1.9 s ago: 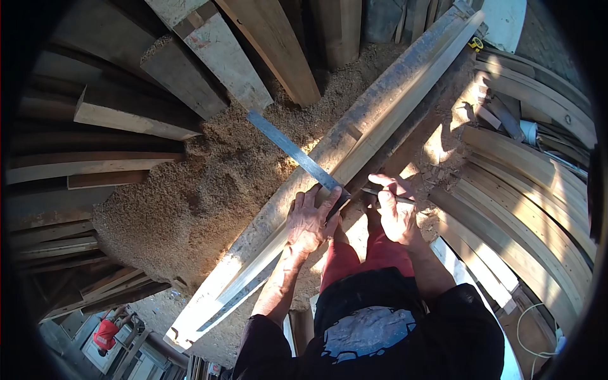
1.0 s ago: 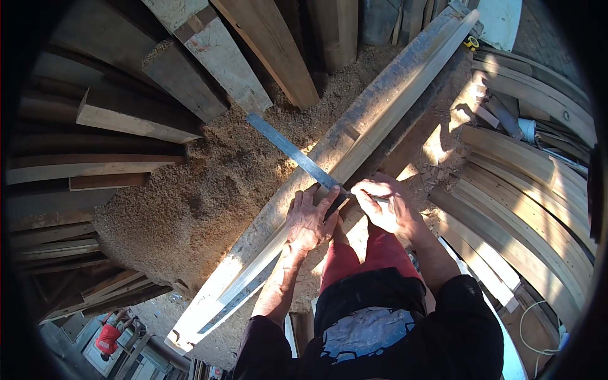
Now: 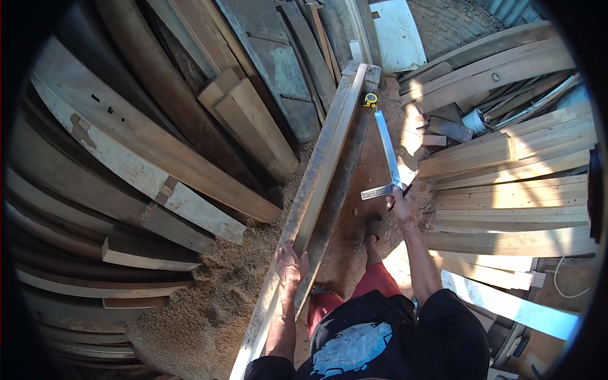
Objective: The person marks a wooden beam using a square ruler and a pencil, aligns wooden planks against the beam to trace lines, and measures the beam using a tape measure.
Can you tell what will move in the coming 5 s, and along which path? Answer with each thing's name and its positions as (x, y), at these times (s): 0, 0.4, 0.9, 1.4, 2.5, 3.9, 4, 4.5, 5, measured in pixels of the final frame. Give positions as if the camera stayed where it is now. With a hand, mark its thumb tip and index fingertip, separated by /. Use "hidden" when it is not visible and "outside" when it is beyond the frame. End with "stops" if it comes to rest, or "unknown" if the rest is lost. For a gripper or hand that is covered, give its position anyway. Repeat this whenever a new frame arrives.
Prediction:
metal try square: (390, 163) (393, 95) (387, 65) (376, 68) stops
black pen: (407, 191) (408, 117) (395, 76) (384, 78) hidden (507, 170) (504, 168) (469, 185) hidden
wide wooden plank: (468, 157) (468, 157) (468, 157) (468, 157) (468, 157) (475, 164) (471, 163) (440, 178) (444, 191)
left hand: (305, 254)/(290, 240) (308, 239)/(296, 236) (308, 246)/(292, 239) (308, 248)/(293, 243) (294, 245)/(281, 241) (358, 211)/(341, 197) (380, 211)/(367, 202) (436, 178)/(431, 185) (470, 192)/(456, 187)
right hand: (396, 186)/(390, 187) (398, 115)/(395, 117) (385, 79)/(386, 82) (381, 79)/(385, 82) (433, 195)/(425, 205) (500, 162)/(504, 170) (496, 163)/(503, 167) (463, 189)/(471, 180) (460, 213)/(470, 206)

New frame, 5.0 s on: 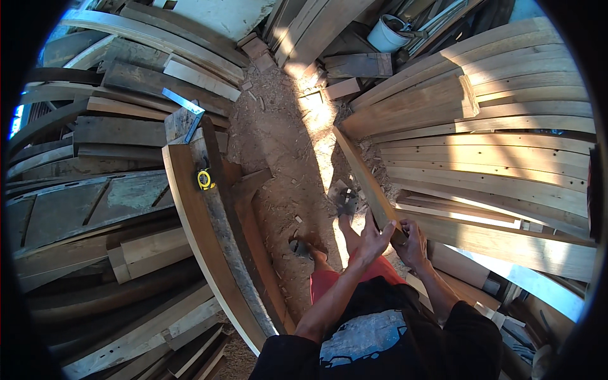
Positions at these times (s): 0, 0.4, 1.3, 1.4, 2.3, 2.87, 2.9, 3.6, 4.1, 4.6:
wide wooden plank: (371, 188) (369, 188) (338, 199) (337, 198) (312, 201) (280, 255) (279, 257) (291, 338) (319, 282) (318, 282)
left hand: (394, 222)/(376, 204) (385, 225)/(373, 214) (331, 237)/(347, 238) (332, 235)/(348, 237) (323, 302)/(315, 283) (291, 359)/(311, 335) (290, 360)/(312, 337) outside outside outside
right hand: (391, 239)/(404, 223) (395, 245)/(403, 228) (354, 248)/(345, 232) (363, 221)/(360, 208) (318, 231)/(315, 223) (261, 301)/(244, 289) (263, 299)/(248, 288) unknown

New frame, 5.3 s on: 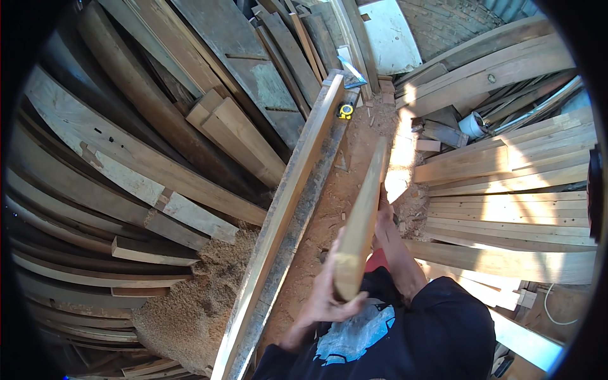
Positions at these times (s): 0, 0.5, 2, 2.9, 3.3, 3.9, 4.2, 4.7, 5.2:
black pen: hidden (392, 168) hidden hidden (400, 179) (426, 184) (381, 205) (353, 235) (358, 219)
wide wooden plank: (362, 217) (363, 176) (399, 183) (395, 184) (367, 183) (338, 189) (334, 210) (328, 226) (326, 228)
left hand: (367, 296)/(336, 239) (308, 255)/(312, 249) (386, 198)/(414, 199) (375, 196)/(407, 209) (315, 243)/(333, 244) (305, 259)/(309, 230) (304, 278)/(311, 250) (304, 283)/(314, 258) (304, 287)/(312, 261)
right hand: (384, 186)/(370, 185) (377, 165)/(376, 166) (394, 161)/(378, 165) (386, 161)/(368, 167) (392, 171)/(380, 169) (415, 180)/(406, 169) (371, 207)/(369, 198) (338, 240)/(335, 234) (344, 223)/(341, 220)

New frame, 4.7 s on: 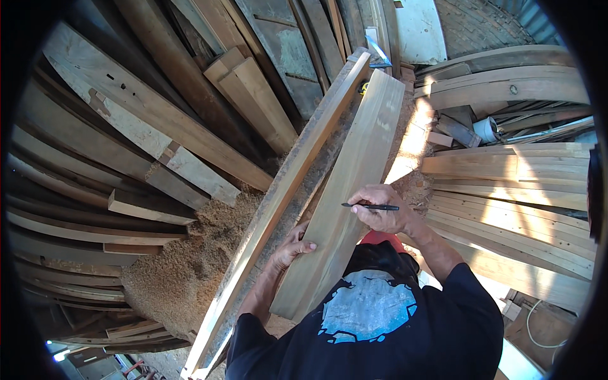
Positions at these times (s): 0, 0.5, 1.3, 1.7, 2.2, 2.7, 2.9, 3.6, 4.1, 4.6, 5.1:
black pen: (371, 206) (380, 191) (339, 146) (314, 122) (282, 128) (183, 229) (190, 222) (187, 222) (191, 229) (191, 228) (190, 233)
wide wooden plank: (345, 195) (343, 196) (357, 172) (365, 161) (245, 110) (155, 203) (163, 197) (143, 235) (144, 236) (147, 234) (158, 237)
left hand: (313, 249)/(324, 226) (312, 253)/(321, 228) (307, 247)/(323, 221) (310, 239)/(332, 215) (282, 245)/(267, 235) (259, 239)/(250, 232) (268, 236)/(256, 230) (267, 236)/(259, 231) (268, 238)/(262, 232) (267, 237)/(260, 231) (261, 253)/(239, 244)
right hand: (357, 209)/(354, 202) (365, 192)/(362, 189) (375, 132)/(344, 130) (350, 109)/(333, 118) (239, 125)/(232, 96) (157, 254)/(161, 218) (162, 246)/(170, 212) (158, 242)/(166, 210) (162, 248)/(172, 214) (162, 244)/(169, 212) (161, 239)/(162, 210)

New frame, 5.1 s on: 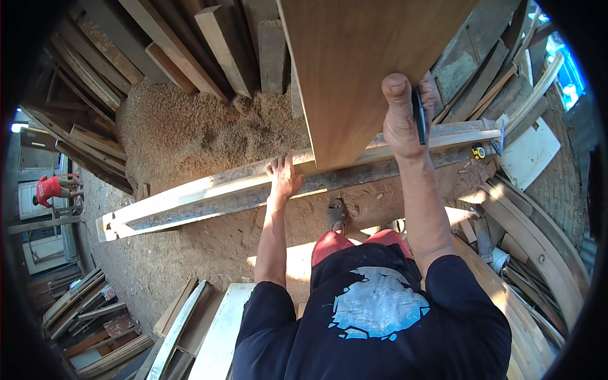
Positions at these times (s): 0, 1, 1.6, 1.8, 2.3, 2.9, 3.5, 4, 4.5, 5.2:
black pen: (419, 117) (417, 115) (404, 105) (395, 105) (394, 106) (368, 155) (398, 117) (398, 126) (414, 130) (442, 126)
wide wooden plank: (356, 71) (352, 73) (314, 47) (318, 32) (317, 30) (280, 67) (328, 79) (317, 71) (369, 72) (386, 103)
left hand: (300, 178)/(290, 153) (321, 171)/(315, 163) (316, 171)/(315, 165) (316, 170)/(313, 163) (312, 171)/(309, 164) (320, 170)/(318, 161) (315, 169)/(316, 162) (315, 171)/(314, 163) (309, 179)/(298, 155) (309, 177)/(296, 155)
right hand: (388, 81)/(389, 61) (390, 80)/(385, 57) (366, 80)/(373, 65) (354, 89)/(365, 66) (350, 97)/(368, 66) (350, 162)/(346, 134) (352, 112)/(349, 67) (357, 126)/(354, 83) (370, 126)/(372, 95) (417, 114)/(421, 81)

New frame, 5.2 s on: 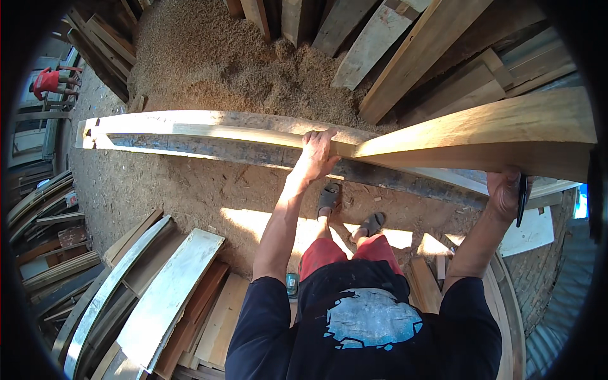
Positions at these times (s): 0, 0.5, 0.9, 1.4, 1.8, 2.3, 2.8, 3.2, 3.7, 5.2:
black pen: (522, 199) (521, 199) (522, 197) (515, 196) (512, 196) (498, 188) (496, 164) (508, 193) (517, 195) (519, 200)
wide wooden plank: (485, 142) (487, 141) (488, 138) (488, 130) (498, 124) (481, 75) (499, 59) (507, 110) (484, 133) (486, 141)
left hand: (336, 159)/(335, 129) (355, 172)/(354, 148) (352, 168)/(346, 146) (353, 162)/(350, 130) (353, 161)/(354, 142) (348, 156)/(350, 149) (347, 156)/(348, 149) (341, 163)/(341, 131) (329, 164)/(317, 131) (344, 176)/(349, 161)
right hand: (509, 175)/(524, 147) (508, 176)/(524, 143) (508, 176)/(524, 137) (498, 173)/(514, 139) (496, 164)/(517, 141) (478, 165)/(491, 120) (482, 164)/(490, 120) (483, 164)/(489, 136) (505, 171)/(516, 144) (505, 180)/(519, 142)

